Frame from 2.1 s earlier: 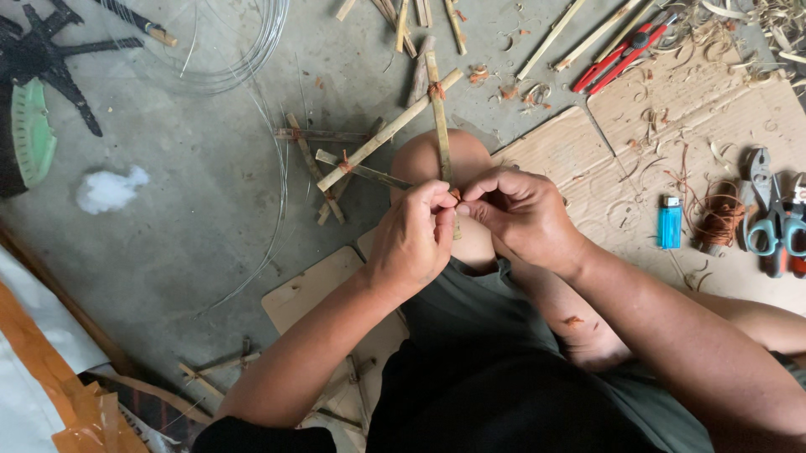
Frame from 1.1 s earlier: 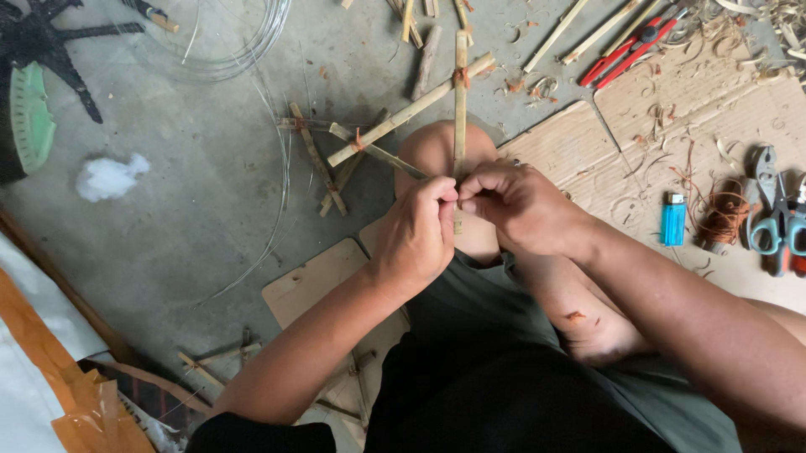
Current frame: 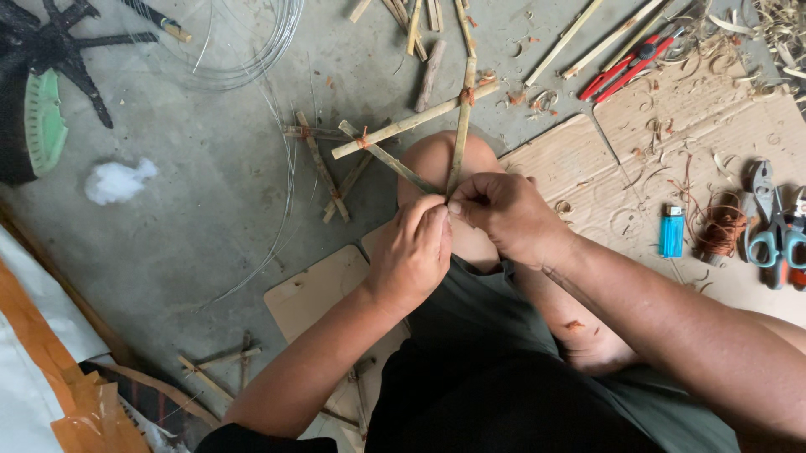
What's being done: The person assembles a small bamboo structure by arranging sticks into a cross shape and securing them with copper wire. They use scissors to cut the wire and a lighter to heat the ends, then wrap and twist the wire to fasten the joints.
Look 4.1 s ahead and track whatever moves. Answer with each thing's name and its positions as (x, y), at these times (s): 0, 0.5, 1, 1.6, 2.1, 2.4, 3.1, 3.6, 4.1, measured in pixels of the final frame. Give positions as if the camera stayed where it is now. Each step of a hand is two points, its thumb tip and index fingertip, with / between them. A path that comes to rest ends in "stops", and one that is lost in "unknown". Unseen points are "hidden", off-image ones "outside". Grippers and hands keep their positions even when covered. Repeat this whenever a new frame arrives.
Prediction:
triangular bamboo frame tied with copper wire: (427, 147) (427, 150) (427, 152) (432, 148) (428, 149) (425, 155) (444, 162) (436, 155) (410, 169)
left hand: (449, 219)/(445, 206) (450, 226)/(437, 198) (444, 215)/(438, 213) (438, 218)/(437, 207) (439, 216)/(434, 215) (447, 222)/(442, 221) (451, 231)/(445, 234) (438, 225)/(428, 226) (428, 205)/(439, 190)
right hand: (454, 208)/(456, 208) (452, 206)/(454, 209) (459, 206)/(462, 210) (470, 202)/(474, 204) (460, 222)/(464, 208) (465, 213)/(472, 208) (466, 217)/(475, 221) (449, 220)/(456, 215) (458, 201)/(461, 195)

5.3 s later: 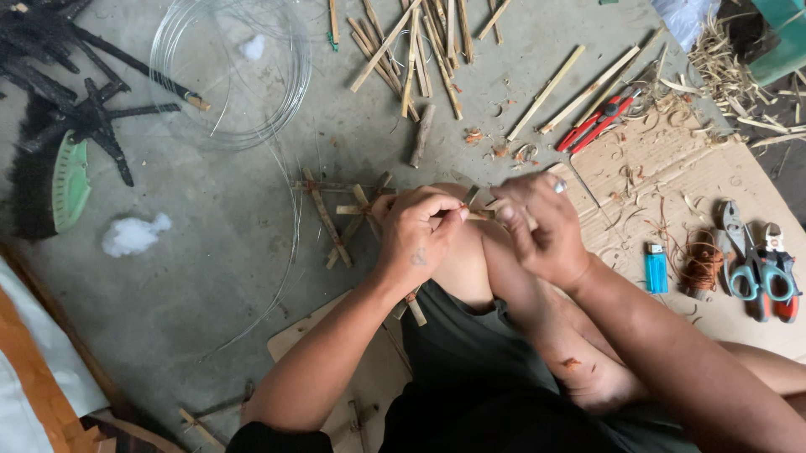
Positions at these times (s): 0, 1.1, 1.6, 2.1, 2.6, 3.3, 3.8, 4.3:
left hand: (464, 211)/(459, 207) (465, 224)/(463, 217) (470, 229)/(465, 223) (470, 226)/(468, 222) (467, 227)/(463, 221) (466, 221)/(460, 215) (473, 228)/(472, 220) (473, 230)/(471, 221)
right hand: (493, 211)/(490, 195) (479, 227)/(477, 220) (488, 230)/(480, 227) (483, 221)/(485, 212) (485, 217)/(484, 203) (482, 228)/(483, 221) (490, 234)/(483, 227) (486, 225)/(491, 214)

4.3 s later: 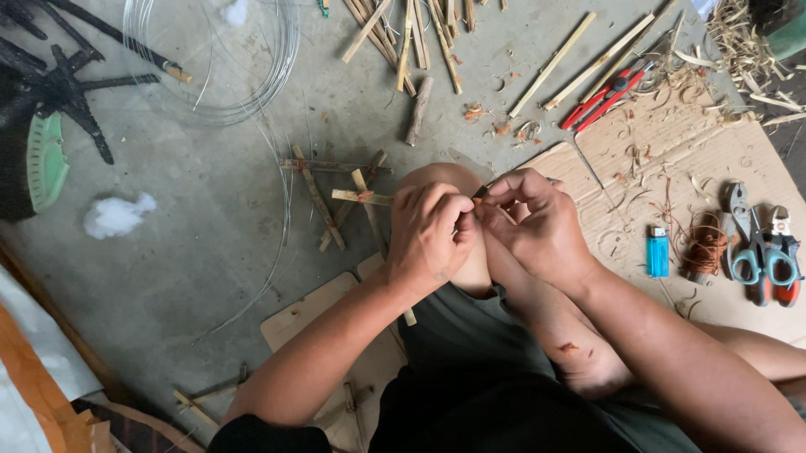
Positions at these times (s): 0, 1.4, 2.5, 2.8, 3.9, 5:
triangular bamboo frame tied with copper wire: (413, 230) (409, 234) (410, 244) (408, 244) (400, 251) (402, 240)
left hand: (469, 217)/(467, 208) (468, 211)/(465, 206) (465, 230)/(465, 218) (467, 230)/(464, 221) (446, 224)/(440, 220) (449, 235)/(448, 229)
right hand: (483, 212)/(490, 201) (482, 208)/(477, 206) (473, 221)/(468, 220) (471, 223)/(467, 221) (463, 225)/(458, 224) (464, 226)/(461, 224)

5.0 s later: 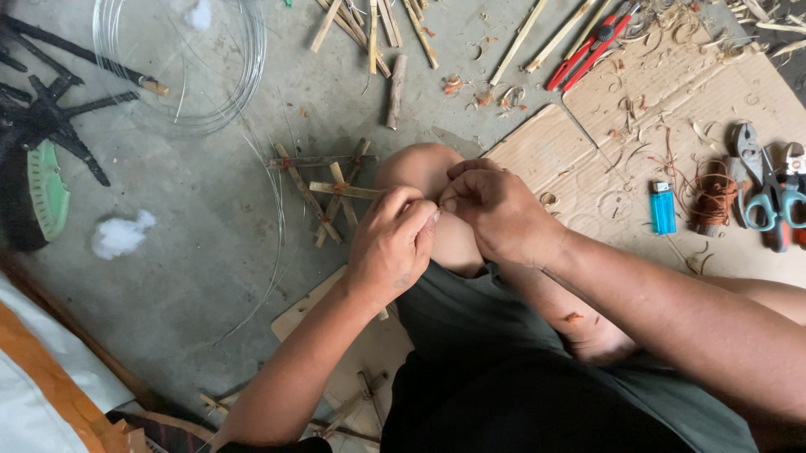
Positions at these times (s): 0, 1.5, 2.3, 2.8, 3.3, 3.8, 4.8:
triangular bamboo frame tied with copper wire: (388, 226) (385, 228) (388, 233) (383, 226) (376, 221) (364, 214) (562, 141)
left hand: (433, 216)/(431, 210) (437, 222)/(425, 189) (425, 204)/(420, 198) (428, 214)/(425, 208) (401, 217)/(395, 205) (410, 249)/(399, 244) (606, 192)/(617, 149)
right hand: (451, 204)/(449, 202) (460, 194)/(443, 176) (445, 194)/(440, 188) (440, 204)/(441, 197) (449, 205)/(440, 192) (439, 231)/(431, 217) (651, 228)/(662, 205)

